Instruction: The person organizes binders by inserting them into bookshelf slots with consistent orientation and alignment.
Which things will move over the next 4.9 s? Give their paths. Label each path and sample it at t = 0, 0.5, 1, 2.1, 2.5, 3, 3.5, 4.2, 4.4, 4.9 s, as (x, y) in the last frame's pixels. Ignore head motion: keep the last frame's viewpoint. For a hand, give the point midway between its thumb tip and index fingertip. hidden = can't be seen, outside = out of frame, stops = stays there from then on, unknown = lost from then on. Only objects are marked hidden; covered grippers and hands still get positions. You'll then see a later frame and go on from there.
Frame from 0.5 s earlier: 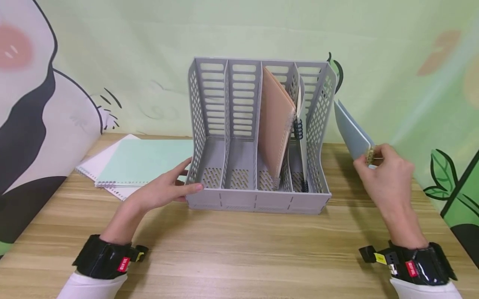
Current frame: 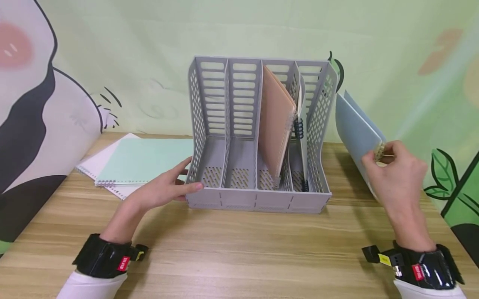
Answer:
blue spiral notebook: (358, 137) (365, 136) (373, 138) (379, 139) stops
right hand: (364, 152) (373, 149) (384, 146) (400, 145) (402, 146) (398, 149) (398, 152) (391, 153) (390, 154) (394, 150)

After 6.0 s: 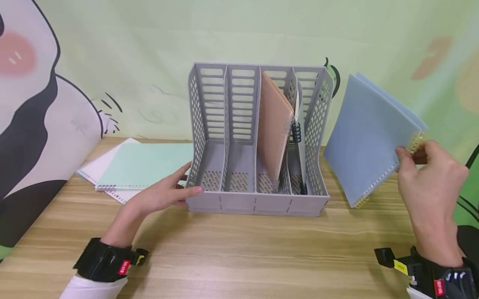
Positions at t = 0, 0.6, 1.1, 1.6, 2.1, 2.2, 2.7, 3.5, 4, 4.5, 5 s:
blue spiral notebook: (370, 138) (369, 135) (372, 134) (377, 130) (380, 129) (381, 129) (384, 128) (393, 123) (391, 119) (379, 115) (368, 109)
right hand: (391, 150) (389, 154) (393, 151) (399, 146) (401, 147) (402, 147) (407, 146) (419, 137) (420, 133) (405, 139) (392, 132)

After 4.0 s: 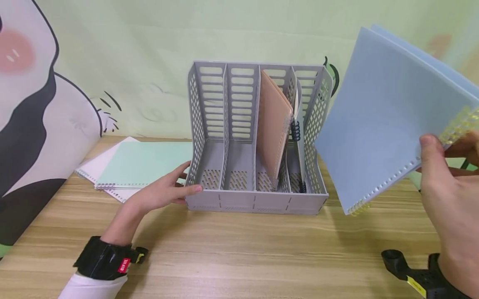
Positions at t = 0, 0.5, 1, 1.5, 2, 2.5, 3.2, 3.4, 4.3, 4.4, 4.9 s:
blue spiral notebook: (389, 118) (378, 114) (367, 108) (353, 103) (339, 102) (328, 106) (316, 115) (315, 117) (310, 126) (310, 128) (311, 132)
right hand: (418, 131) (403, 138) (390, 131) (376, 123) (359, 116) (344, 115) (328, 121) (324, 120) (316, 134) stops

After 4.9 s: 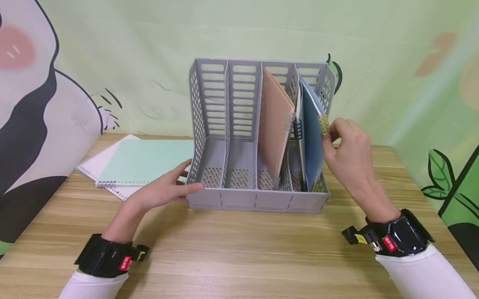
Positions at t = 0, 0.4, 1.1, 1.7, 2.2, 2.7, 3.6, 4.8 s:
right hand: (318, 136) (319, 136) (313, 135) (308, 146) (309, 154) (308, 163) (304, 172) (305, 173)

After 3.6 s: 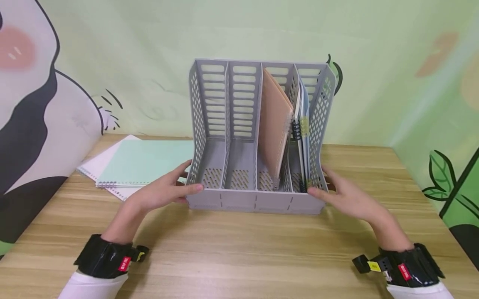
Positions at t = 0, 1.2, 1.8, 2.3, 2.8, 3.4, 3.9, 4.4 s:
left hand: (198, 170) (199, 170) (194, 179) (187, 182) (184, 185) (179, 188) (177, 192) (176, 192)

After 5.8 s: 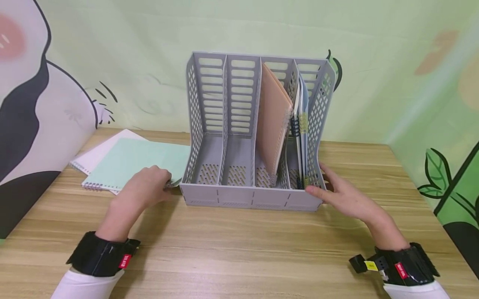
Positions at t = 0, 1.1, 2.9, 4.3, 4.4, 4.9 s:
mint green spiral notebook: (141, 164) (141, 158) (148, 145) (156, 139) stops
left hand: (170, 190) (167, 176) (156, 154) (153, 143) stops

